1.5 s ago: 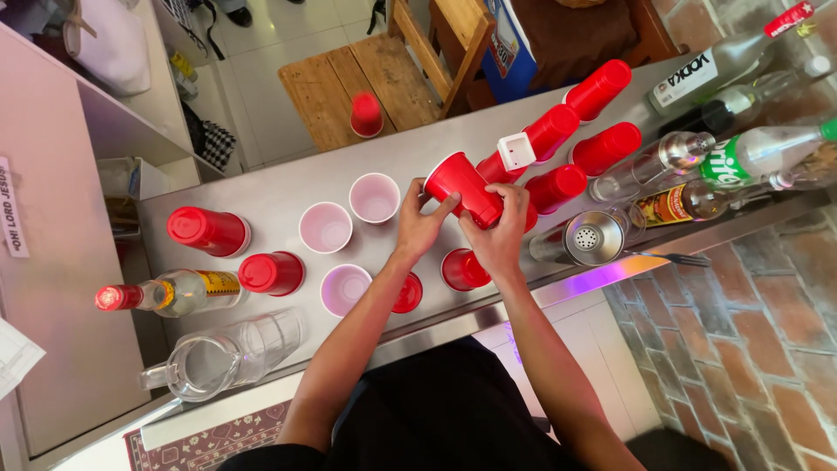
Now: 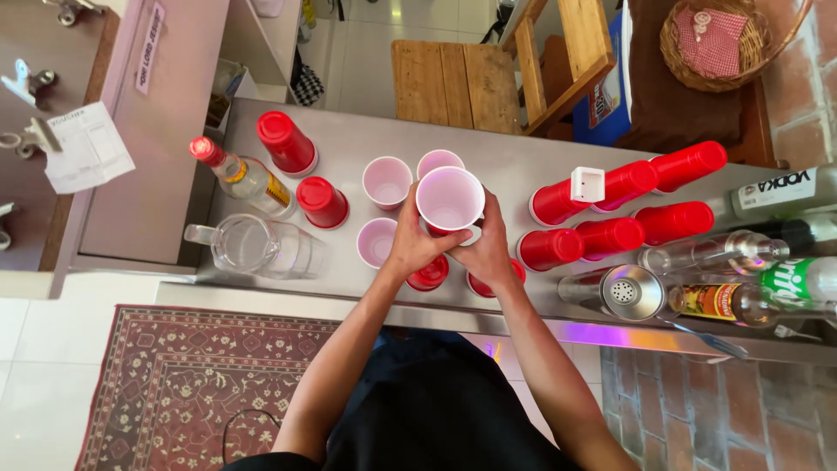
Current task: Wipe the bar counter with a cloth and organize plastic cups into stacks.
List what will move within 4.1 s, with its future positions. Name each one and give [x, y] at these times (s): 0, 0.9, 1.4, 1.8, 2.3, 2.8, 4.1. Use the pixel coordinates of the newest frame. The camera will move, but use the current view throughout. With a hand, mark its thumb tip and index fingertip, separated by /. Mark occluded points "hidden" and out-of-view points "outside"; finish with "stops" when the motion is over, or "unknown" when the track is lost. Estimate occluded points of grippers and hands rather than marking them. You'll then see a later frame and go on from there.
stack of red plastic cups: [450, 203] [414, 255] [501, 345] outside outside outside outside
left hand: [468, 233]/[441, 181] [433, 287]/[402, 231] [497, 384]/[507, 321] outside outside outside outside
right hand: [436, 237]/[470, 184] [413, 294]/[438, 232] [469, 357]/[530, 342] outside outside outside outside

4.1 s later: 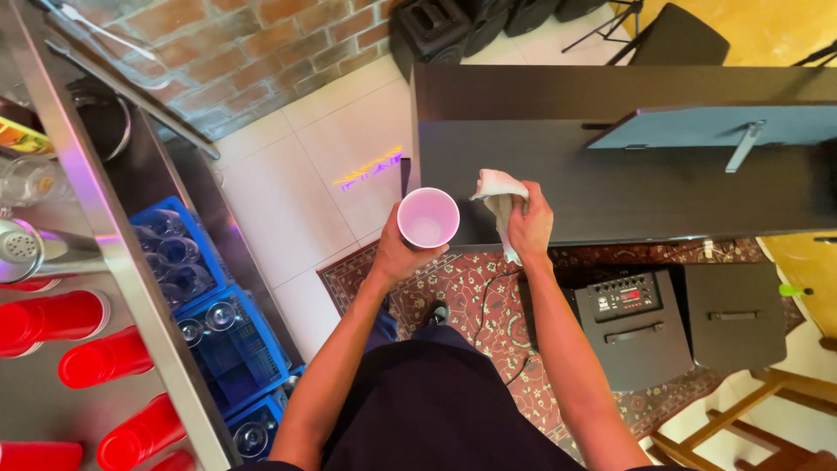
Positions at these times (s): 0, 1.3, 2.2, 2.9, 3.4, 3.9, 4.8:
stack of red plastic cups: [428, 218] [337, 269] [419, 244] [409, 234] [279, 279] [32, 459] outside
white and pink cloth: [501, 204] [458, 201] [488, 227] [469, 228] [450, 262] [450, 262] hidden
left hand: [446, 247]/[423, 201] [368, 284]/[326, 253] [441, 269]/[413, 225] [433, 257]/[403, 217] [315, 291]/[265, 263] [96, 438]/outside outside
right hand: [518, 191]/[520, 185] [461, 189]/[467, 190] [506, 213]/[503, 216] [473, 220]/[502, 196] [341, 240]/[349, 204] [106, 373]/[82, 337] outside

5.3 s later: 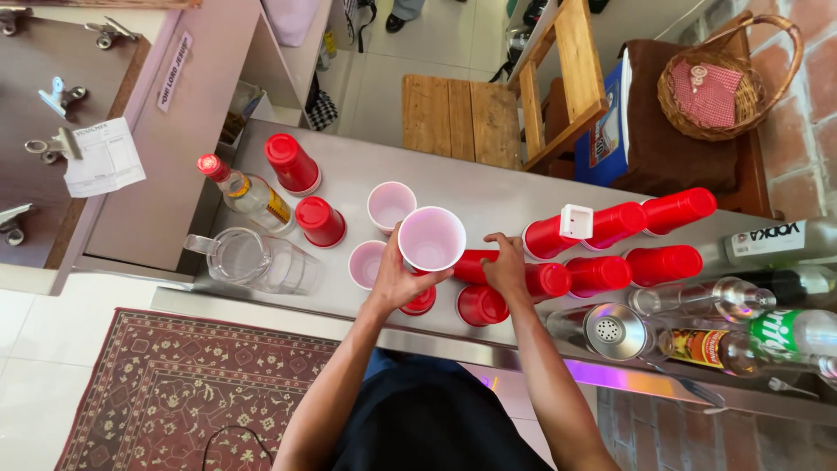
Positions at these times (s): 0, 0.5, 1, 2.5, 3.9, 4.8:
stack of red plastic cups: [432, 241] [429, 225] [421, 219] [322, 241] [318, 272] [357, 225]
red plastic cup: [476, 266] [489, 232] [472, 178] hidden hidden hidden
red plastic cup: [368, 264] [368, 264] [368, 264] [368, 264] hidden [440, 218]
left hand: [449, 272]/[426, 221] [446, 256]/[412, 201] [437, 246]/[412, 198] [362, 257]/[309, 220] [365, 285]/[312, 244] [392, 252]/[350, 197]
right hand: [484, 261]/[488, 238] [494, 238]/[504, 215] [490, 205]/[505, 187] [374, 256]/[365, 223] [385, 274]/[370, 261] [408, 247]/[400, 226]

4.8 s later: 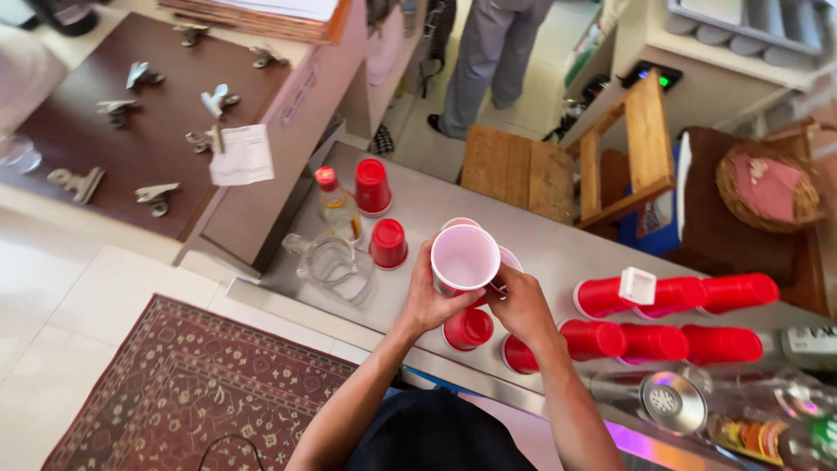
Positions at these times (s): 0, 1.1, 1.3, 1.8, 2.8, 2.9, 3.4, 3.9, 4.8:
stack of red plastic cups: [464, 260] [449, 271] [457, 271] [451, 274] [440, 272] [444, 269] [459, 276] stops
red plastic cup: [505, 266] [507, 245] [476, 260] hidden hidden hidden hidden hidden hidden
stack of red plastic cups: [459, 224] [459, 224] [459, 224] [459, 224] [485, 242] [493, 244] [532, 249] [499, 236] [429, 303]
left hand: [480, 291]/[448, 233] [453, 298]/[444, 245] [457, 301]/[453, 247] [454, 300]/[446, 251] [445, 297]/[428, 255] [449, 293]/[432, 252] [455, 296]/[432, 241] [468, 286]/[451, 229] [454, 315]/[401, 277]
right hand: [487, 288]/[482, 267] [516, 263]/[525, 244] [487, 270]/[489, 254] [462, 276]/[462, 263] [489, 267]/[491, 263] [496, 269]/[498, 266] [535, 278]/[540, 273] [527, 270]/[531, 264] [455, 307]/[452, 299]

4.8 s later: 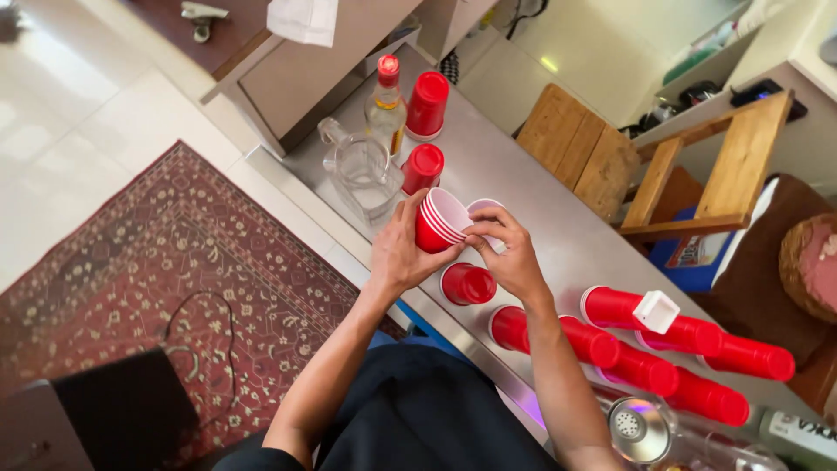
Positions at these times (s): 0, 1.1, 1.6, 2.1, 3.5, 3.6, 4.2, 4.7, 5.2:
stack of red plastic cups: [441, 220] [446, 228] [454, 229] [464, 233] [452, 223] [452, 222] [453, 225] [454, 225] [442, 223]
red plastic cup: hidden [513, 199] [495, 204] [491, 206] hidden hidden hidden hidden hidden
red plastic cup: hidden hidden hidden hidden [514, 186] [517, 187] [493, 204] [497, 204] hidden
red plastic cup: hidden hidden hidden hidden hidden hidden hidden [461, 217] [506, 186]
left hand: [461, 245]/[422, 187] [462, 248]/[435, 191] [468, 252]/[440, 192] [474, 254]/[451, 196] [466, 244]/[441, 185] [466, 244]/[440, 185] [468, 248]/[442, 187] [466, 249]/[448, 186] [460, 243]/[431, 185]
right hand: [466, 238]/[465, 228] [548, 212]/[551, 208] [505, 231]/[498, 225] [491, 226]/[490, 219] [537, 203]/[543, 203] [527, 208]/[532, 208] [484, 229]/[485, 218] [462, 239]/[464, 233] [532, 203]/[537, 206]

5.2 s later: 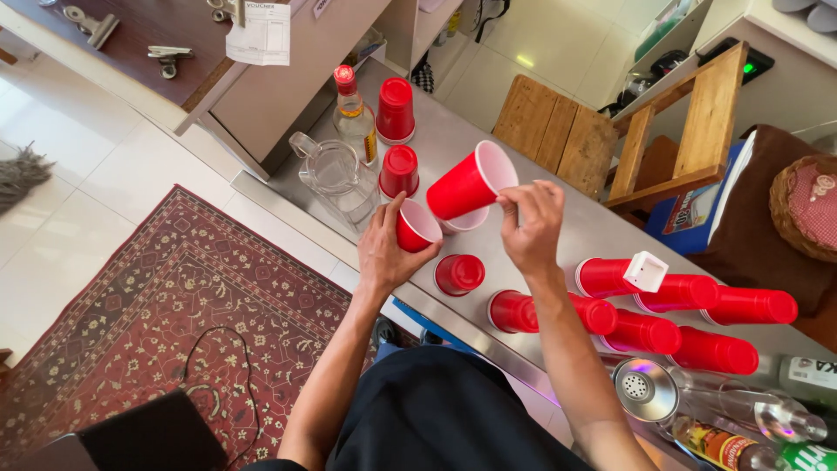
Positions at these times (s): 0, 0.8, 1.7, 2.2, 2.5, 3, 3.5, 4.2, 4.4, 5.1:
stack of red plastic cups: [416, 226] [423, 231] [478, 186] hidden hidden hidden hidden hidden hidden hidden
red plastic cup: [471, 182] [464, 202] hidden hidden hidden hidden hidden hidden hidden hidden
stack of red plastic cups: [459, 273] [459, 273] [459, 273] [463, 271] [470, 268] [528, 243] [513, 239] [452, 225] [436, 227] [427, 235]
red plastic cup: hidden hidden hidden hidden hidden hidden hidden [466, 205] [449, 209] [483, 180]
left hand: [438, 244]/[401, 192] [444, 252]/[410, 197] [449, 262]/[421, 206] [471, 290]/[459, 238] [475, 294]/[473, 244] [517, 269]/[504, 229] [498, 269]/[496, 228] [458, 251]/[429, 204] [446, 252]/[412, 206] [441, 257]/[404, 212]
right hand: [498, 194]/[503, 195] [461, 225]/[461, 220] [479, 207]/[480, 204] [455, 226]/[452, 219] [472, 224]/[468, 208] [556, 227]/[561, 213] [532, 235]/[534, 219] [481, 219]/[479, 212] [460, 231]/[460, 217] [495, 202]/[498, 196]

